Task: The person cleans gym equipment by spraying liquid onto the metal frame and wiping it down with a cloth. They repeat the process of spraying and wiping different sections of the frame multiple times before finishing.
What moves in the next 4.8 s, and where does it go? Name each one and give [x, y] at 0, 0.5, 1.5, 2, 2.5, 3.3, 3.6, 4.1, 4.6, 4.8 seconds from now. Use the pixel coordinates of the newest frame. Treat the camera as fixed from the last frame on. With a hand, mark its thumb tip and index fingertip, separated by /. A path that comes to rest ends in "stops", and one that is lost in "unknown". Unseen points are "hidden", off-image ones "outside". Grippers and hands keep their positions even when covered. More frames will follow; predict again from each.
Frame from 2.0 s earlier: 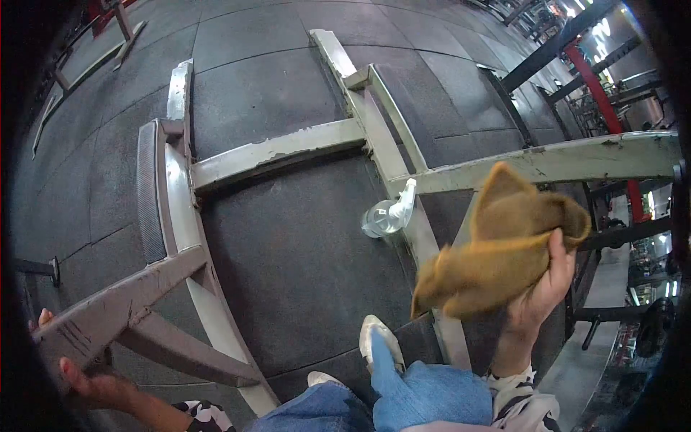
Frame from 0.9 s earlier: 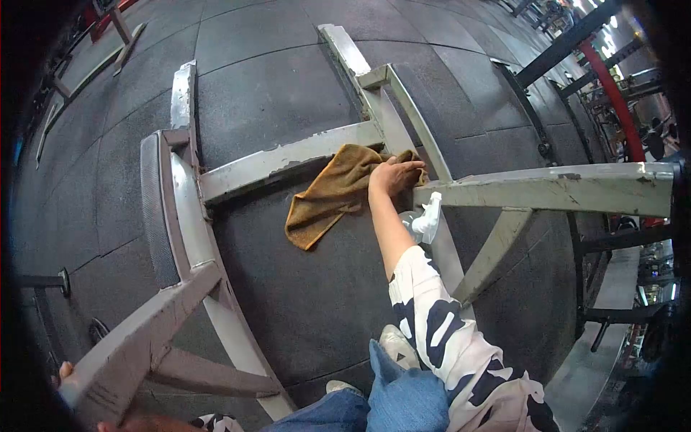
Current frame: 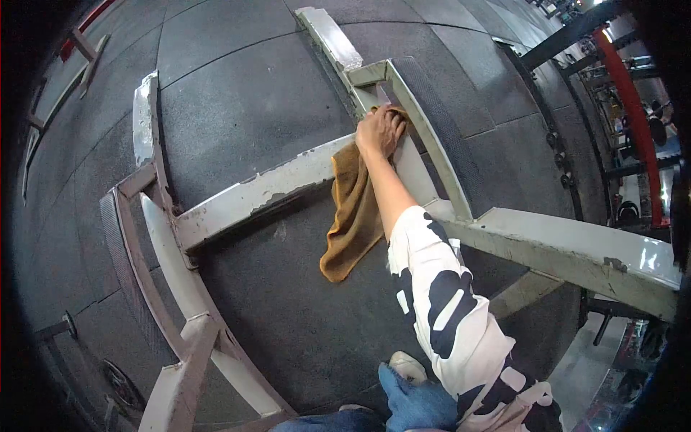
brown cleaning cloth: [353, 205] [355, 207] [358, 211] [362, 222] [367, 218] [326, 234] [302, 314] [311, 340] stops
clear spray bottle with white nozzle: [430, 255] [430, 255] [430, 255] [430, 255] [430, 255] [430, 255] [430, 255] [430, 255] [409, 259] [357, 288]

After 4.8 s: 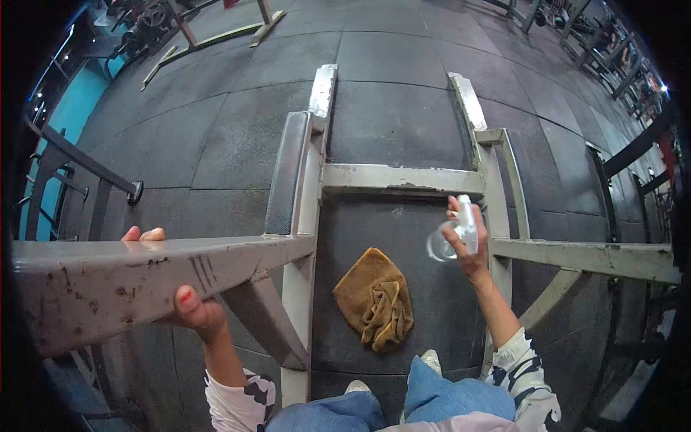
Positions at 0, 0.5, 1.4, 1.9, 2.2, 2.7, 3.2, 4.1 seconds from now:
brown cleaning cloth: [375, 300] [375, 300] [375, 300] [375, 300] [375, 300] [375, 300] [375, 300] [350, 249]
clear spray bottle with white nozzle: [453, 235] [346, 257] [348, 203] [351, 263] [408, 238] [451, 224] stops
left hand: [181, 289]/[120, 245] [186, 287]/[122, 247] [193, 289]/[127, 249] [189, 290]/[128, 247] [189, 292]/[131, 246] [187, 292]/[141, 243] [187, 288]/[125, 250] [189, 289]/[123, 255]
right hand: [443, 229]/[456, 202] [305, 239]/[318, 234] [312, 161]/[330, 172] [308, 243]/[332, 237] [395, 208]/[402, 203] [452, 207]/[465, 195] [397, 261]/[400, 248] [344, 219]/[347, 216]

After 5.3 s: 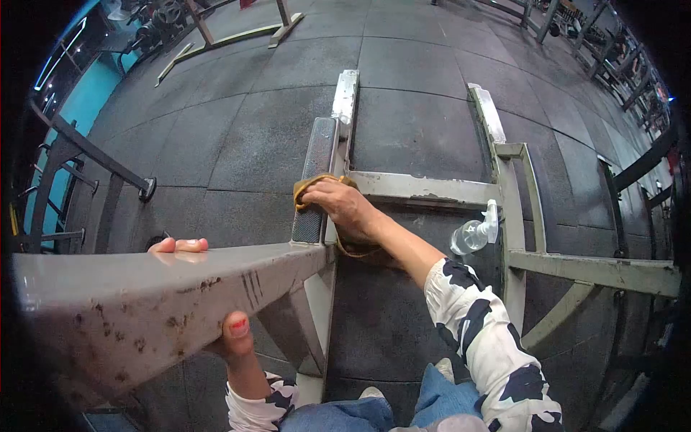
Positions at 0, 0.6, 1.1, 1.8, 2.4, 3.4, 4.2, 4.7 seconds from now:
brown cleaning cloth: [340, 216] [348, 176] [349, 155] [361, 169] [364, 216] [345, 150] [350, 142] [357, 175]
left hand: [242, 313]/[156, 251] [161, 337]/[153, 256] [148, 303]/[160, 241] [235, 318]/[150, 251] [246, 322]/[153, 244] [158, 274]/[174, 261] [161, 276]/[179, 257] [167, 290]/[181, 247]
right hand: [318, 204]/[307, 198] [323, 148]/[314, 143] [328, 119]/[320, 114] [328, 185]/[323, 181] [325, 211]/[314, 210] [305, 139]/[307, 122] [315, 136]/[322, 119] [316, 189]/[318, 169]

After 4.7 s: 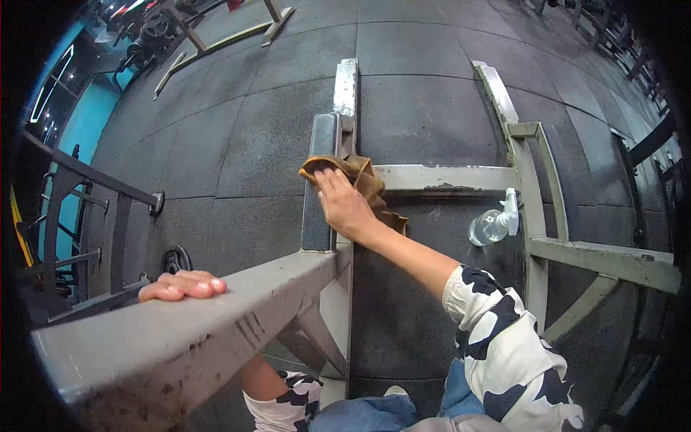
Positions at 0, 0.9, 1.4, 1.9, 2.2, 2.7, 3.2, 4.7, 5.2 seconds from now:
brown cleaning cloth: [358, 186] [357, 217] [346, 173] [353, 171] [351, 163] [349, 154] [352, 204] [349, 157] [355, 173]
left hand: [168, 336]/[175, 290] [150, 374]/[179, 288] [156, 334]/[166, 299] [165, 332]/[160, 312] [171, 325]/[169, 305] [163, 335]/[174, 297] [166, 360]/[181, 291] [163, 331]/[176, 293] [166, 331]/[174, 290]
right hand: [322, 193]/[322, 171] [323, 245]/[311, 232] [307, 173]/[304, 164] [314, 117]/[311, 114] [319, 117]/[316, 113] [323, 158]/[322, 141] [321, 228]/[313, 211] [313, 121]/[309, 115] [326, 168]/[323, 148]

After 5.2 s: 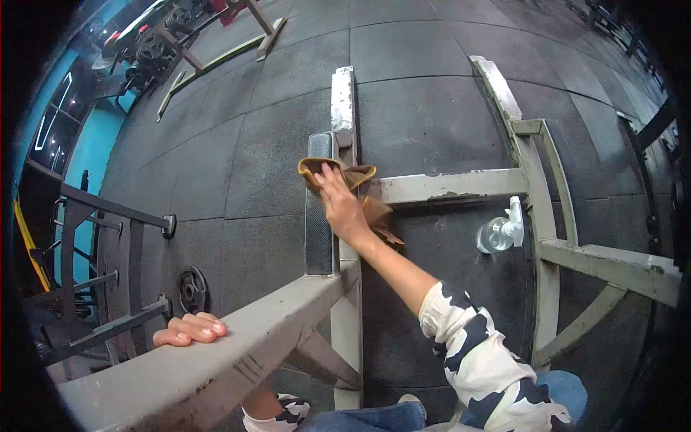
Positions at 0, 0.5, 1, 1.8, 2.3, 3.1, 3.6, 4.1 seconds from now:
brown cleaning cloth: [352, 194] [359, 247] [361, 239] [355, 178] [362, 203] [381, 231] [391, 256] [402, 264]
left hand: [180, 369]/[183, 334] [185, 402]/[190, 337] [174, 366]/[178, 337] [155, 361]/[162, 348] [156, 363]/[166, 351] [154, 362]/[161, 353] [170, 366]/[175, 337] [175, 369]/[176, 335]
right hand: [322, 192]/[319, 172] [337, 274]/[340, 257] [333, 240]/[337, 222] [339, 142]/[342, 129] [345, 159]/[345, 159] [331, 222]/[326, 220] [364, 261]/[345, 257] [367, 247]/[356, 239]

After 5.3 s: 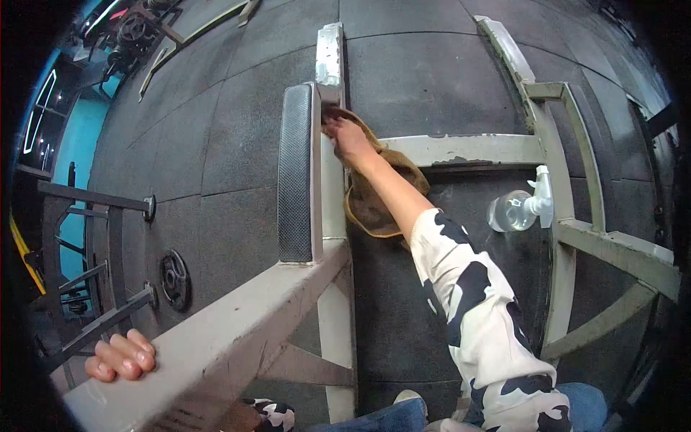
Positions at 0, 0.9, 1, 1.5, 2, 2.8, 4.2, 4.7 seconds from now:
brown cleaning cloth: [378, 184] [398, 214] [397, 218] [382, 258] [339, 320] [333, 331] [357, 172] [348, 187]
left hand: [106, 395]/[107, 373] [107, 395]/[107, 370] [106, 392]/[106, 368] [122, 413]/[110, 353] [117, 419]/[106, 351] [121, 405]/[105, 366] [113, 397]/[106, 371] [112, 402]/[105, 368]
right hand: [335, 138]/[324, 125] [361, 242]/[328, 235] [363, 245]/[333, 234] [341, 290]/[337, 272] [315, 353]/[287, 341] [302, 381]/[281, 357] [299, 94]/[302, 87] [295, 178]/[284, 162]

